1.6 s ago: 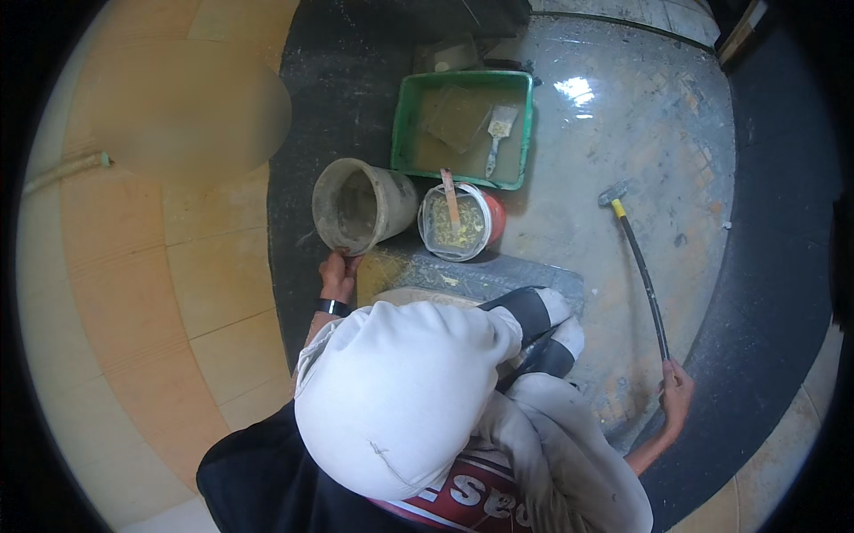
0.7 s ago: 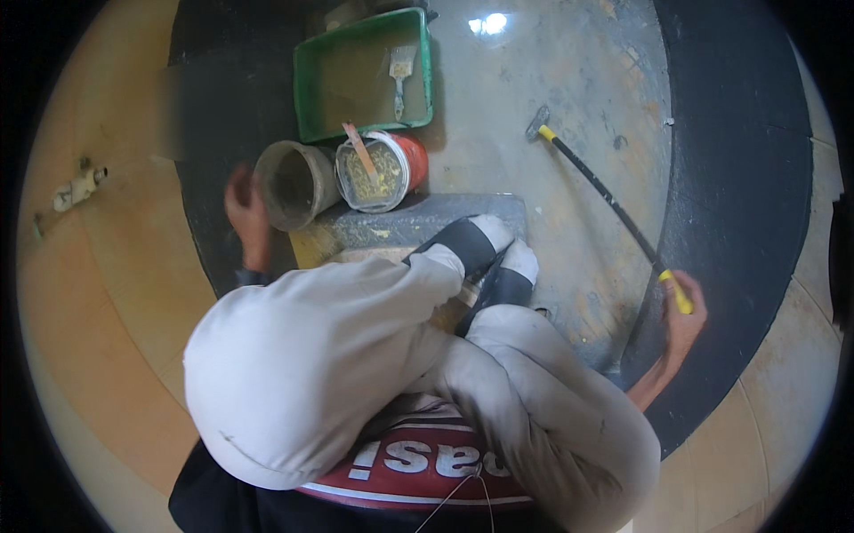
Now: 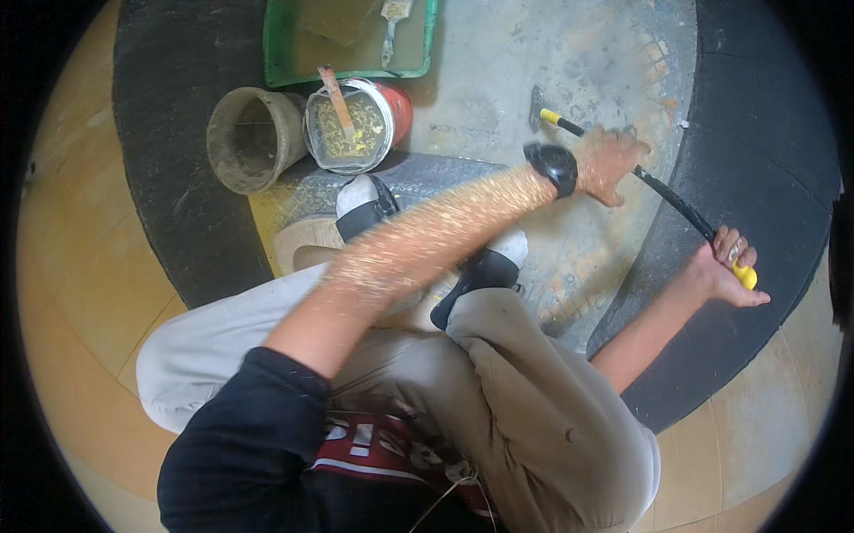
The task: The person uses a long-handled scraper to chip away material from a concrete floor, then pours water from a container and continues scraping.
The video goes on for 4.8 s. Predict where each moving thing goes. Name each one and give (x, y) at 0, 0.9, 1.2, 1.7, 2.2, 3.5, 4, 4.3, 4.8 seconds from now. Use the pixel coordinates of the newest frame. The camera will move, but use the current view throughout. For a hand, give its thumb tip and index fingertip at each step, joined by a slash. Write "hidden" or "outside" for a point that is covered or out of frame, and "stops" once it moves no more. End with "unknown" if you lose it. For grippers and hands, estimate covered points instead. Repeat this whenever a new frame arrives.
long-handled black and yellow scraper: (649, 179) (578, 188) (547, 218) (527, 167) (550, 220) (534, 223) (534, 222) (531, 217) (531, 212)
left hand: (624, 187)/(638, 156) (545, 137)/(550, 151) (535, 163)/(541, 175) (516, 100)/(520, 109) (533, 136)/(512, 128) (523, 165)/(501, 141) (524, 159)/(509, 151) (523, 153)/(507, 139) (528, 154)/(507, 142)
right hand: (771, 296)/(740, 268) (685, 296)/(670, 275) (576, 328)/(585, 309) (552, 271)/(555, 254) (565, 323)/(574, 302) (556, 316)/(561, 303) (552, 312)/(558, 298) (549, 306)/(556, 291) (550, 302)/(554, 286)

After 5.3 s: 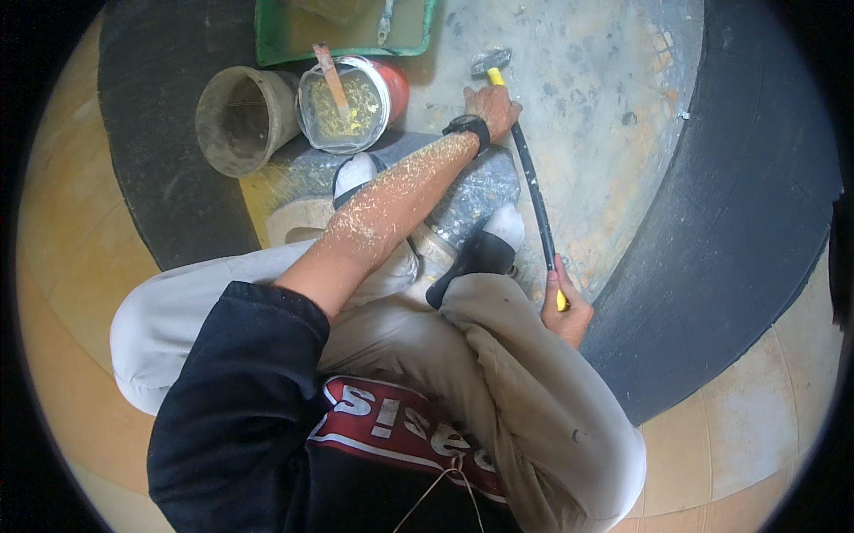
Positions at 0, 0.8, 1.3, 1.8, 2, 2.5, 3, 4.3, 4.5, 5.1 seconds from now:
long-handled black and yellow scraper: (531, 176) (537, 176) (528, 186) (512, 155) (524, 179) (504, 150) (521, 179) (497, 135) (499, 136) (513, 138)
left hand: (518, 110)/(500, 103) (516, 109)/(498, 108) (501, 113)/(486, 117) (484, 79)/(467, 85) (504, 105)/(485, 108) (479, 73)/(465, 82) (509, 101)/(496, 107) (481, 59)/(468, 66) (480, 55)/(469, 63) (504, 57)/(489, 66)
right hand: (550, 274)/(557, 258) (567, 275)/(572, 260) (562, 278)/(567, 263) (550, 247)/(555, 230) (556, 272)/(562, 257) (539, 245)/(543, 226) (542, 275)/(549, 259) (523, 231)/(528, 217) (526, 231)/(531, 215) (536, 233)/(540, 215)

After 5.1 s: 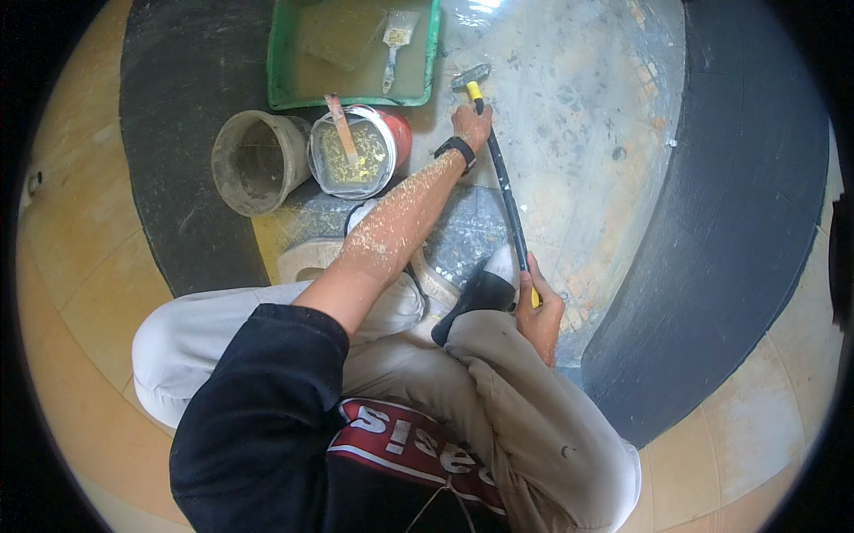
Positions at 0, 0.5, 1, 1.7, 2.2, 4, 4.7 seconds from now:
long-handled black and yellow scraper: (504, 183) (469, 166) (409, 148) (456, 209) (466, 195) (475, 193) (476, 190)
left hand: (493, 102)/(479, 112) (463, 143)/(433, 152) (400, 192)/(404, 205) (412, 301)/(417, 321) (435, 287)/(433, 307) (448, 290)/(449, 311) (449, 288)/(447, 312)
right hand: (529, 271)/(533, 255) (477, 237)/(477, 256) (444, 102)/(442, 117) (483, 144)/(482, 153) (485, 127)/(494, 134) (493, 122)/(500, 128) (492, 119)/(500, 125)

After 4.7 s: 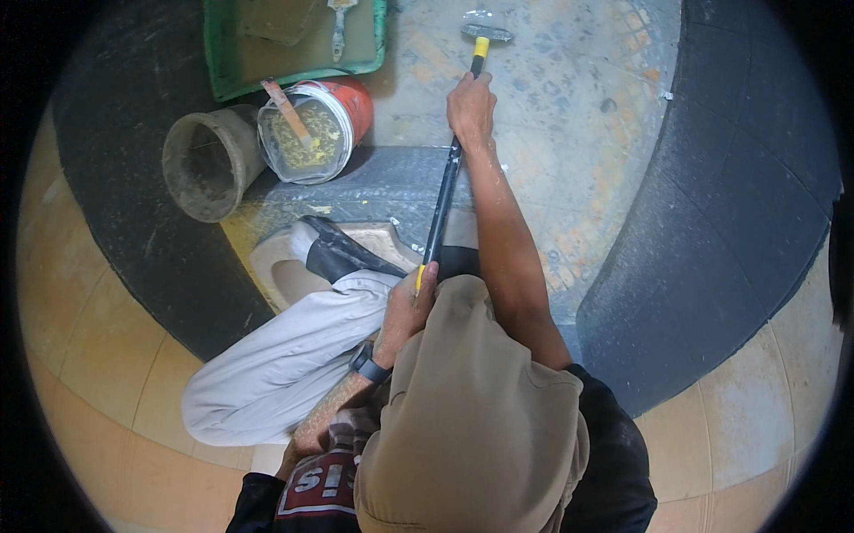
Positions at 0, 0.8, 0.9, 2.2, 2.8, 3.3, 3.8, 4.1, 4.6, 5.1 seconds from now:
long-handled black and yellow scraper: (454, 157) (449, 138) (468, 100) (462, 136) (463, 134) (479, 122) (476, 103) (486, 131) (498, 102) (503, 90)
left hand: (431, 268)/(432, 290) (430, 240)/(426, 273) (453, 191)/(450, 234) (445, 239)/(438, 260) (440, 235)/(432, 263) (451, 224)/(441, 254) (440, 203)/(429, 243) (448, 221)/(433, 258) (459, 198)/(441, 240) (483, 188)/(462, 224)
right hand: (469, 76)/(478, 82) (465, 53)/(479, 58) (477, 11)/(489, 18) (485, 48)/(496, 59) (484, 48)/(496, 59) (506, 43)/(510, 56) (494, 32)/(507, 42) (516, 52)/(523, 66) (516, 32)/(530, 41) (516, 22)/(529, 27)

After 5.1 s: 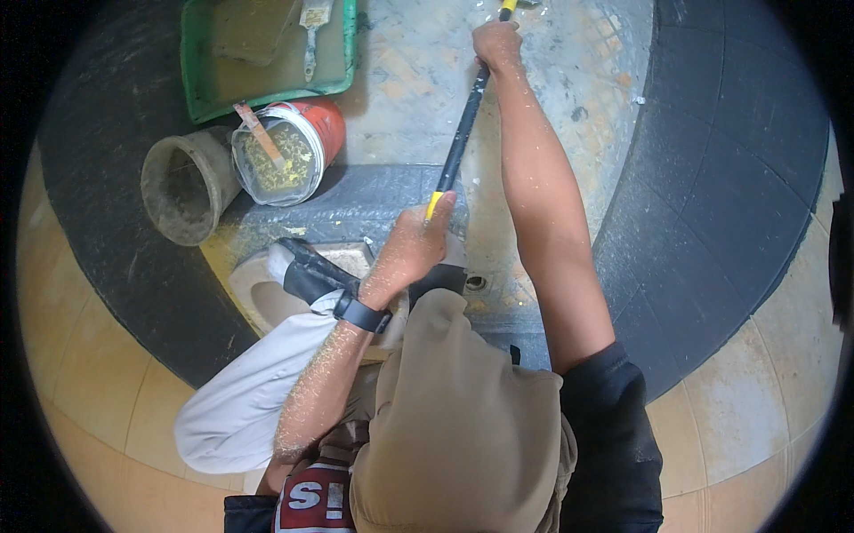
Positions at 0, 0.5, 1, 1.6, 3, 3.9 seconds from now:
long-handled black and yellow scraper: (472, 104) (473, 113) (443, 142) (446, 145) (471, 134) (484, 147)
left hand: (453, 206)/(434, 242) (449, 214)/(433, 255) (416, 245)/(404, 282) (411, 248)/(400, 287) (431, 228)/(416, 266) (441, 239)/(426, 266)
right hand: (486, 34)/(500, 38) (482, 34)/(493, 47) (467, 59)/(477, 69) (467, 63)/(475, 75) (497, 58)/(504, 71) (506, 72)/(510, 79)

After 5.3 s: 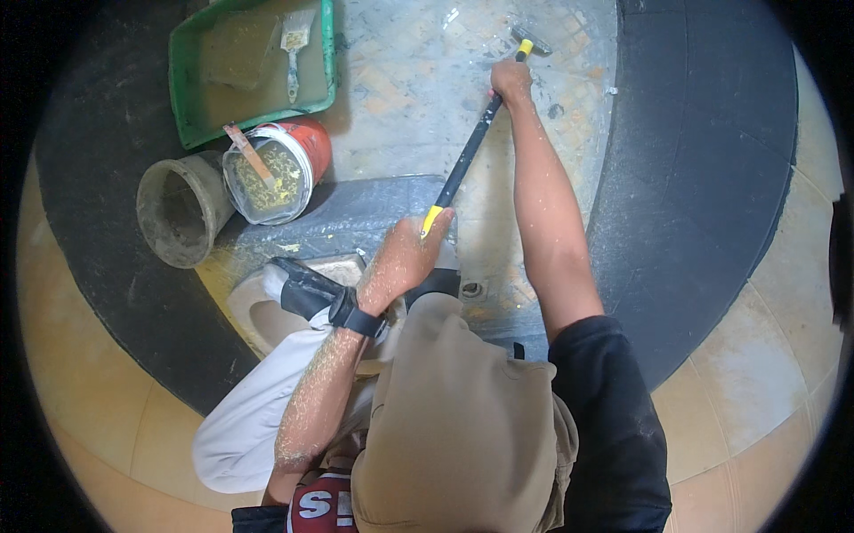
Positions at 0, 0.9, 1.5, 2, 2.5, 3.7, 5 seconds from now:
long-handled black and yellow scraper: (482, 128) (475, 125) (491, 152) (473, 157) (454, 167) (435, 151) (415, 148)
left hand: (443, 221)/(425, 248) (449, 217)/(434, 247) (459, 240)/(441, 264) (441, 241)/(425, 275) (422, 258)/(409, 292) (414, 244)/(407, 285) (380, 251)/(368, 282)
right hand: (487, 68)/(495, 77) (489, 62)/(493, 68) (503, 85)/(511, 90) (492, 86)/(497, 95) (478, 95)/(485, 106) (446, 74)/(456, 81) (449, 52)/(450, 65)

